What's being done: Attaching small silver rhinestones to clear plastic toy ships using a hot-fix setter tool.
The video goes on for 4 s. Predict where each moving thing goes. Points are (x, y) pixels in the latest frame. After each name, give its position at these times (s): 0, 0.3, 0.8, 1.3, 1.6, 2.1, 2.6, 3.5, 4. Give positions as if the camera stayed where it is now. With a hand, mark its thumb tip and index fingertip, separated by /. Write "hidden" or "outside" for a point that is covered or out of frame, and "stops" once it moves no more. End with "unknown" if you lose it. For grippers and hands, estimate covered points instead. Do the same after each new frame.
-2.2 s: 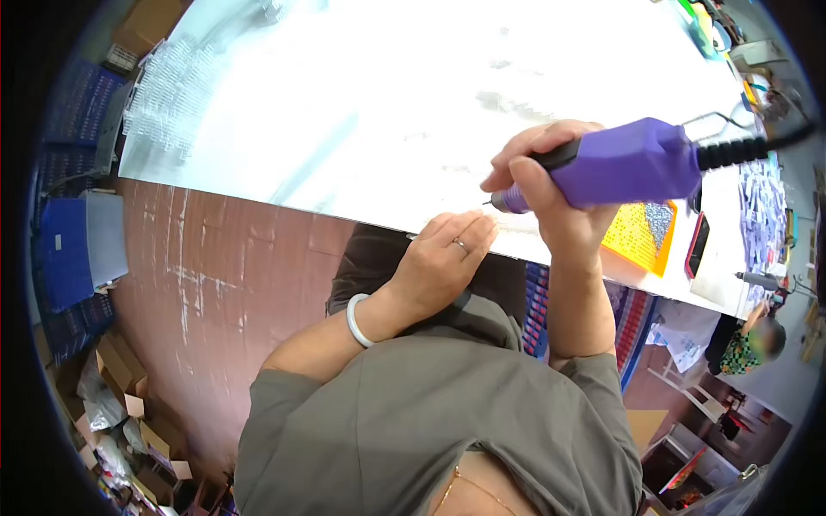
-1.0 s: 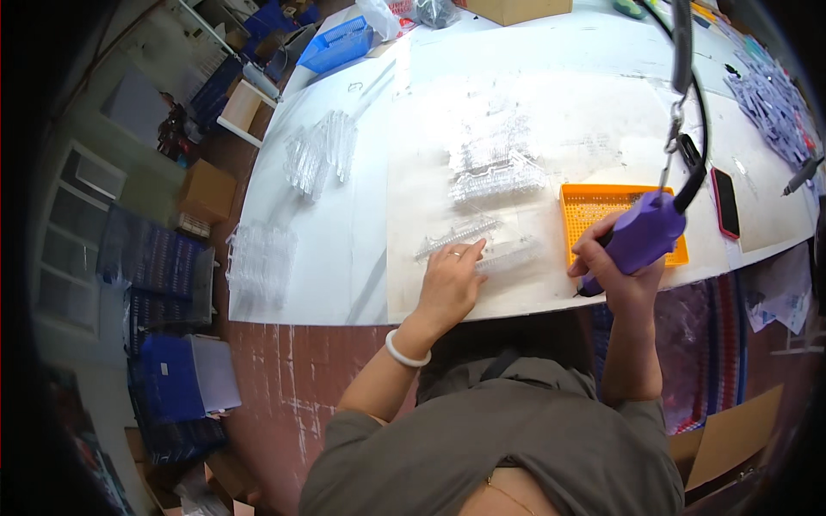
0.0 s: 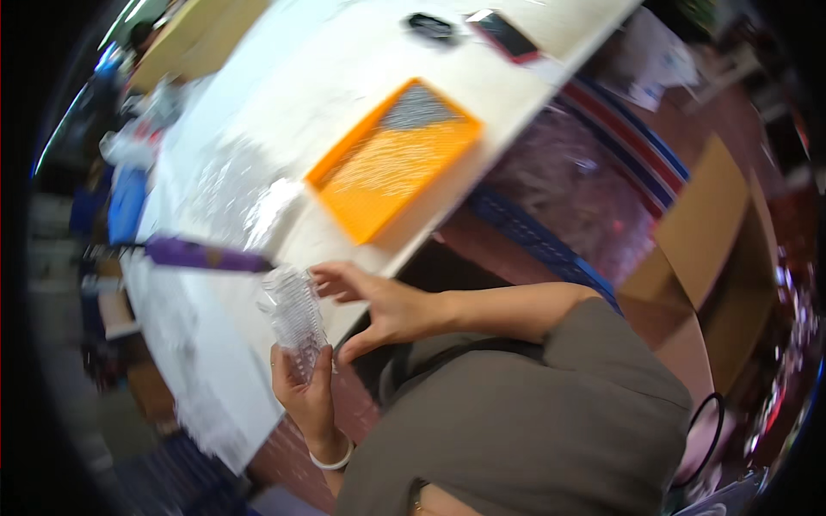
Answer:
small bunch of clear plastic ships: (296, 316) (479, 235) hidden hidden hidden hidden hidden hidden hidden
large stack of clear plastic ships: (243, 196) (243, 196) (243, 196) (243, 196) (243, 196) (283, 188) (291, 156) (275, 134) (269, 99)
left hand: (328, 351)/(302, 331) (450, 300)/(425, 250) outside/(358, 439) outside (173, 241)/(191, 217) (244, 170)/(253, 170) (267, 313)/(270, 299) (262, 135)/(264, 164) (253, 105)/(250, 114)
right hand: (346, 364)/(313, 271) (489, 222)/(490, 198) (594, 210)/(624, 206) (408, 184)/(396, 165) (302, 212)/(317, 221) (264, 158)/(310, 159) (273, 139)/(325, 132) (268, 146)/(311, 136) (276, 115)/(301, 96)

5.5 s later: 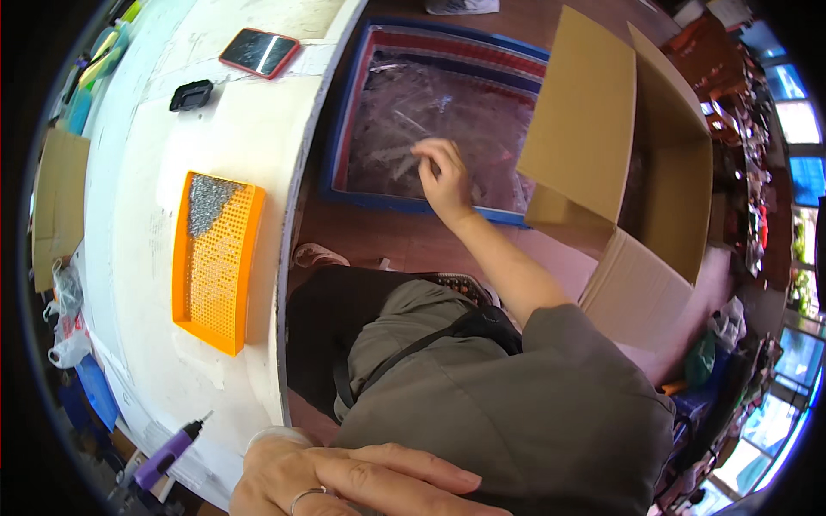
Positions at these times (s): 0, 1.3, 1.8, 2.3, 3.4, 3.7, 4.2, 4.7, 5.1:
purple hot-fix setter tool: (168, 455) (164, 460) (192, 482) (214, 485) (213, 442) (216, 435) (213, 422) (210, 401) (216, 403)
bundle of clear plastic ships: hidden outside outside (263, 514) (263, 471) (264, 469) (276, 473) stops
clear plastic toy ship: hidden hidden hidden hidden hidden hidden hidden (244, 383) (256, 370)
clear plastic toy ship: hidden hidden hidden hidden hidden hidden hidden (233, 393) (244, 381)
left hand: outside (292, 498)/(265, 484) (271, 510)/outside (279, 500)/(268, 511) (270, 476)/(260, 475) (273, 474)/(261, 476) (263, 473)/(251, 462) (257, 409)/(237, 403) (256, 381)/(232, 378)
right hand: (426, 156)/(420, 150) (160, 429)/(128, 409) (181, 443)/(157, 428) (224, 457)/(187, 423) (232, 408)/(204, 395) (237, 405)/(207, 391) (232, 393)/(208, 376) (234, 372)/(207, 365) (237, 370)/(208, 354)

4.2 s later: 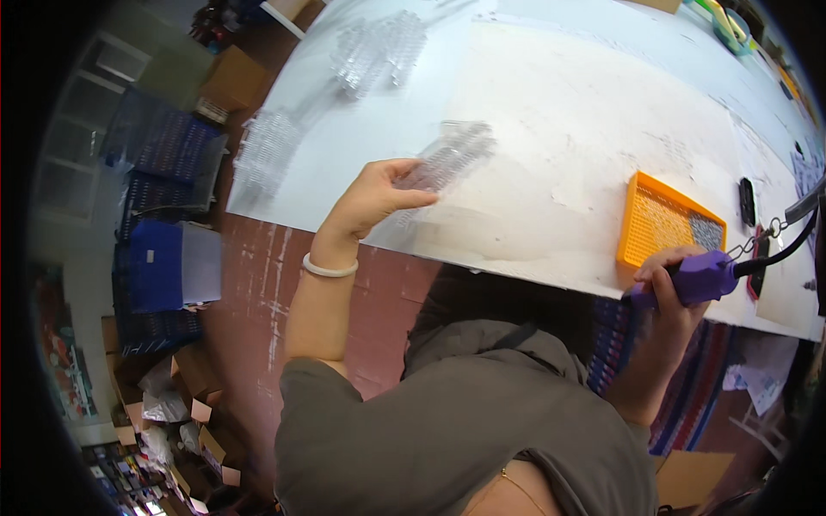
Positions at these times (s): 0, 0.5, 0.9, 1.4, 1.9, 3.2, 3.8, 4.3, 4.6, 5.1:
purple hot-fix setter tool: (687, 280) (711, 303) (705, 300) (714, 289) (736, 201) (721, 167) (718, 165) (721, 165) (728, 156) (683, 129)
clear plastic toy ship: hidden (555, 198) (548, 204) (545, 166) (553, 162) (563, 182) stops
left hand: (434, 197)/(433, 174) (540, 226)/(539, 195) (554, 223)/(552, 188) (543, 169)/(546, 138) (556, 210)/(559, 167) (564, 231)/(565, 190) (565, 230)/(568, 188) (569, 228)/(568, 188) (575, 231)/(571, 190) (579, 232)/(573, 189)
right hand: (655, 270)/(675, 252) (681, 291)/(700, 275) (676, 289)/(696, 269) (679, 279)/(706, 264) (716, 175)/(716, 175) (698, 141)/(699, 142) (680, 145)/(690, 145) (692, 143)/(697, 141) (703, 130)/(708, 129) (642, 111)/(648, 109)

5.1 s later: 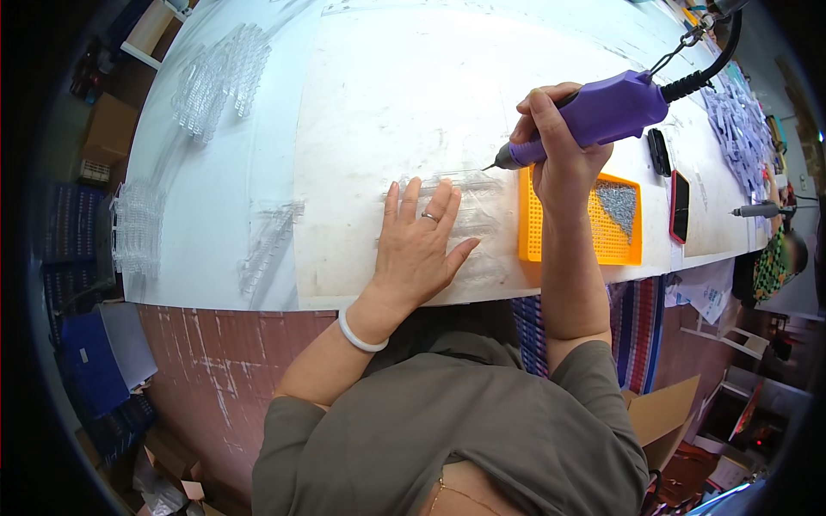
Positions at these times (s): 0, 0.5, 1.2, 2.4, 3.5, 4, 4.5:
purple hot-fix setter tool: (591, 117) (577, 109) (575, 104) (651, 130) (634, 149) (629, 149) (617, 133)
right hand: (534, 101)/(542, 97) (519, 94)/(524, 95) (511, 92)/(516, 89) (614, 99)/(614, 99) (595, 123)/(599, 124) (587, 127)/(592, 127) (564, 104)/(575, 98)

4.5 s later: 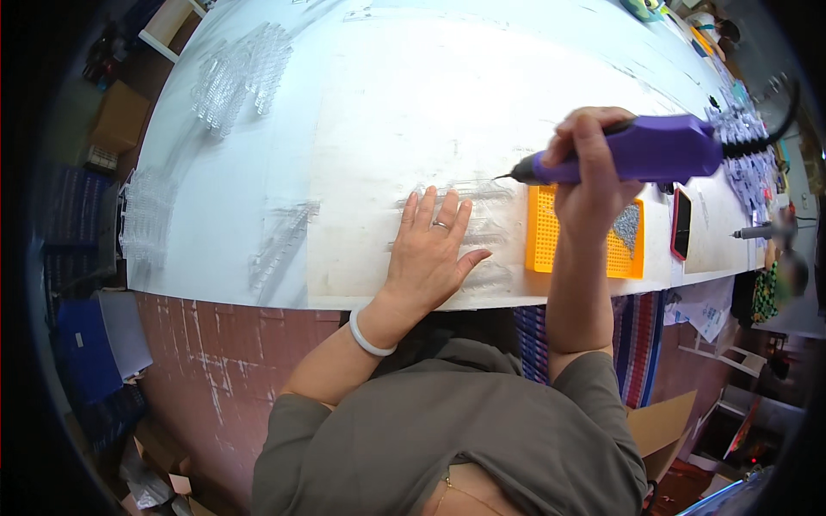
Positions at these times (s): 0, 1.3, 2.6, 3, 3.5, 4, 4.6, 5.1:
purple hot-fix setter tool: (625, 151) (505, 103) (640, 177) (634, 175) (599, 144) (502, 115) (464, 106) (601, 124)
right hand: (578, 122)/(588, 117) (442, 112)/(446, 110) (605, 153)/(608, 151) (593, 155)/(600, 152) (545, 113)/(552, 112) (432, 114)/(441, 111) (393, 123)/(404, 117) (551, 98)/(557, 88)

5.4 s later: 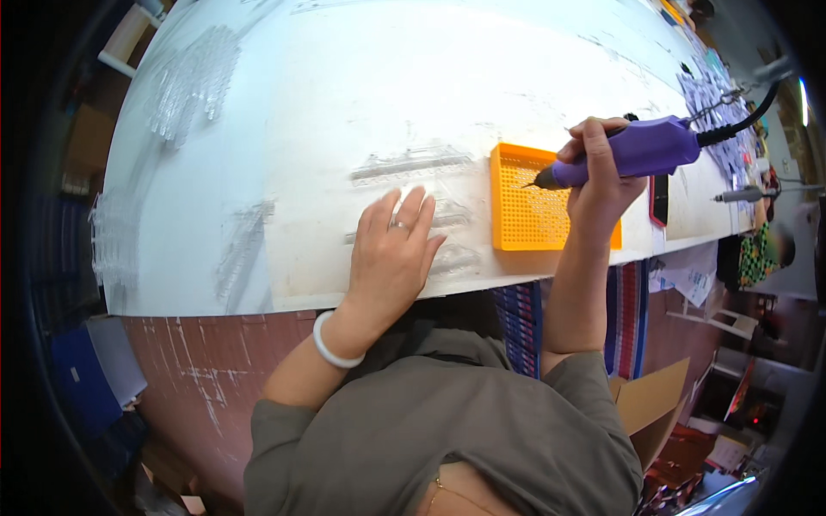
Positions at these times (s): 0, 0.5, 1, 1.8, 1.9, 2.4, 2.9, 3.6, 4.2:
purple hot-fix setter tool: (622, 152) (615, 153) (610, 151) (566, 135) (560, 132) (551, 131) (519, 119) (632, 165) (615, 155)
left hand: (438, 242)/(429, 202) (454, 268)/(441, 218) (458, 267)/(442, 215) (463, 265)/(447, 215) (462, 265)/(446, 215) (464, 265)/(448, 214) (463, 265)/(448, 213) (458, 291)/(464, 253) (455, 263)/(427, 213)
right hand: (590, 126)/(596, 123) (573, 128)/(578, 127) (560, 131)/(566, 130) (498, 124)/(505, 121) (492, 122)/(497, 118) (486, 125)/(491, 121) (446, 129)/(454, 124) (591, 137)/(595, 135) (570, 131)/(574, 129)

